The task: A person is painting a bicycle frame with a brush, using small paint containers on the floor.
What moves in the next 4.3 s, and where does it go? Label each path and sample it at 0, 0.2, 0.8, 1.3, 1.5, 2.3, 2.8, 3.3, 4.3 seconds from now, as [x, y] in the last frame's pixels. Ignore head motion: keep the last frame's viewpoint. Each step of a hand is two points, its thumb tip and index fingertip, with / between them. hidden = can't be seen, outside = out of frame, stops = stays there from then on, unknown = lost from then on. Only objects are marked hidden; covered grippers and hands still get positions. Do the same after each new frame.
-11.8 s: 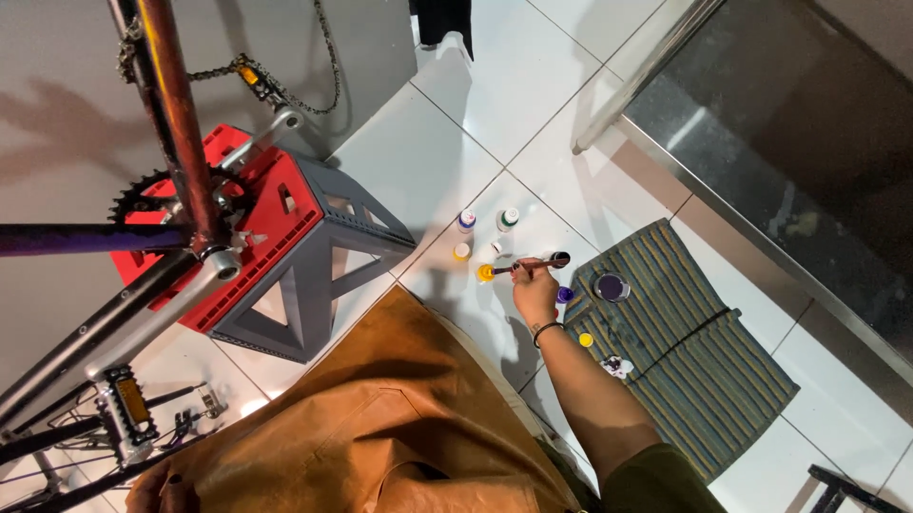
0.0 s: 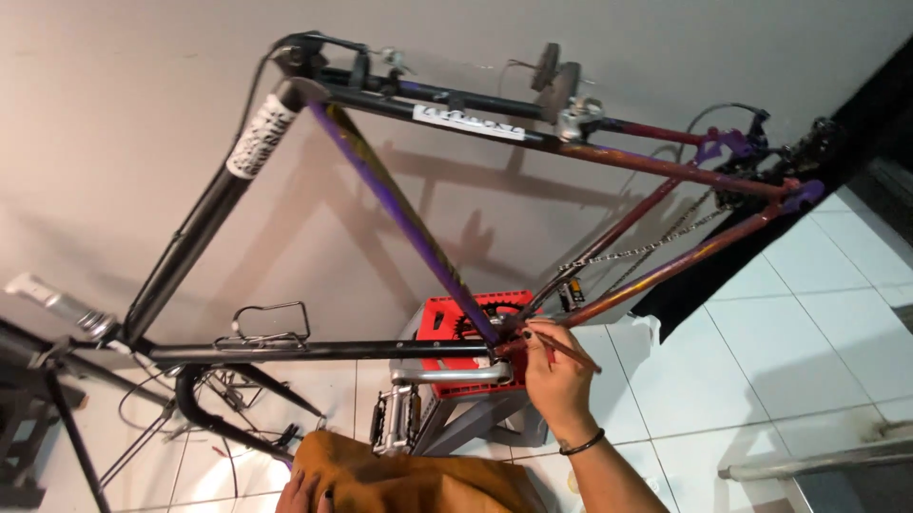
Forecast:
paintbrush with reddish-brown handle: [559, 346] [570, 342] [562, 306] [648, 391] outside outside outside outside outside
right hand: [534, 336]/[532, 326] [533, 332]/[531, 327] [538, 302]/[538, 294] [629, 388]/[634, 398] outside outside outside outside outside

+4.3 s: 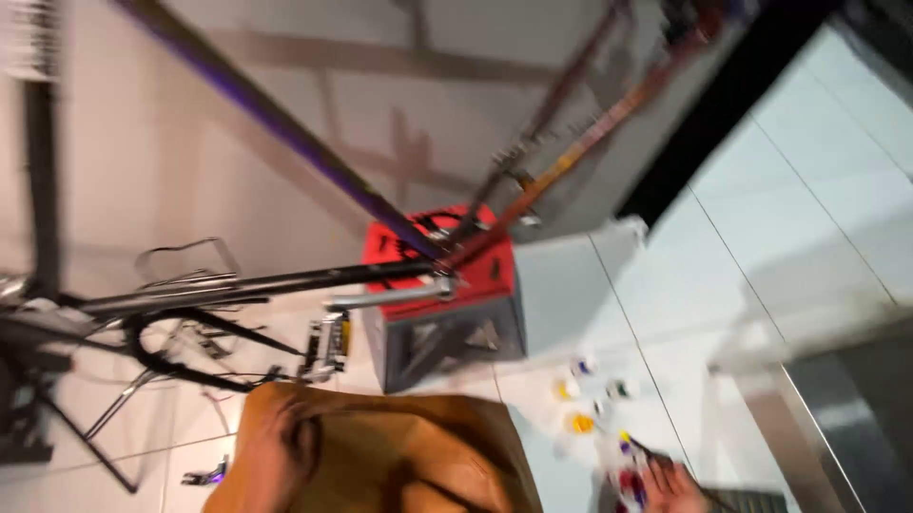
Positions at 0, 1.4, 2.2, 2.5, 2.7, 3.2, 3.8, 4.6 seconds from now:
paintbrush with reddish-brown handle: [656, 462] [306, 30] [213, 80] [177, 102] [171, 115] [172, 121] [164, 131] [141, 100]
left hand: [308, 417]/[314, 400] [190, 275]/[178, 260] [176, 270]/[152, 265] stops
right hand: [679, 453]/[672, 444] [264, 43]/[275, 26] [194, 80]/[195, 56] [168, 104]/[168, 85] [168, 115]/[160, 98] [168, 121]/[162, 103] [158, 130]/[158, 111] [133, 102]/[140, 94]

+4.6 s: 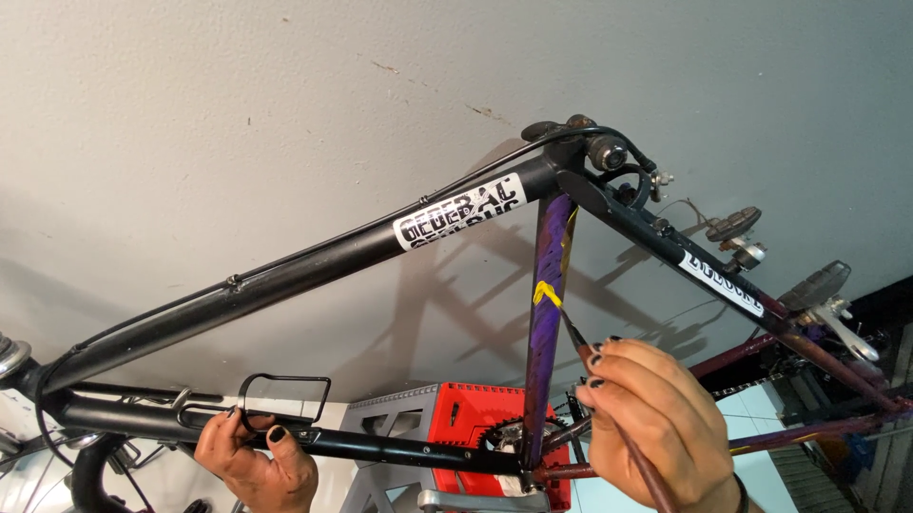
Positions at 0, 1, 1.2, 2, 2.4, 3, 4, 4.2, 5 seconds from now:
paintbrush with reddish-brown handle: [611, 403] [644, 397] [651, 390] [613, 423] [622, 424] [611, 424] [603, 427] [627, 422] [628, 429]
right hand: [583, 390]/[595, 387] [613, 378]/[634, 366] [618, 374]/[641, 364] [601, 418]/[612, 406] [609, 416]/[633, 409] [594, 422]/[613, 412] [590, 426]/[592, 428] [605, 414]/[616, 415] [607, 427]/[623, 411]

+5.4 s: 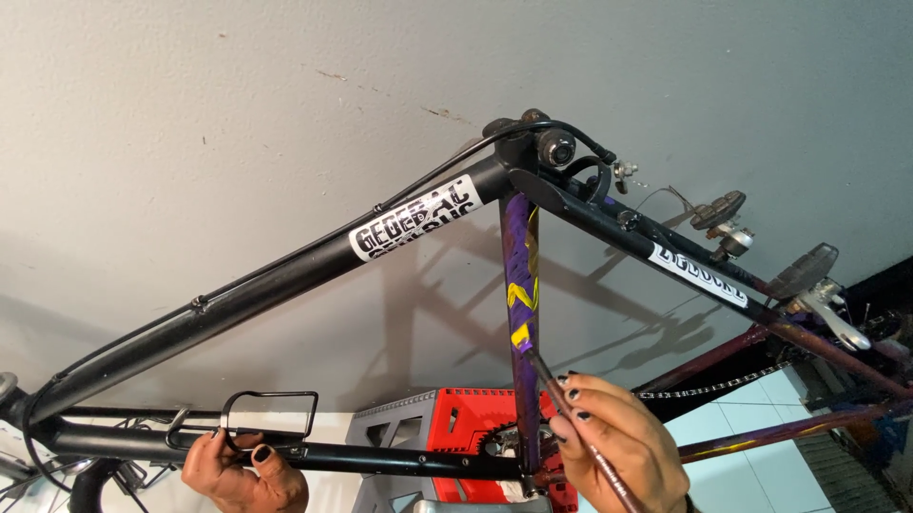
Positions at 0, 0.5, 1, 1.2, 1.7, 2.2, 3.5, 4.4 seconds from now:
paintbrush with reddish-brown handle: [582, 432] [566, 440] [599, 433] [600, 443] [594, 451] [556, 460] [594, 453] [598, 462]
right hand: [559, 424]/[575, 413] [545, 434]/[564, 427] [583, 426]/[603, 416] [581, 426]/[594, 418] [577, 437]/[588, 425] [550, 479]/[552, 470] [572, 454]/[593, 446] [576, 461]/[594, 451]

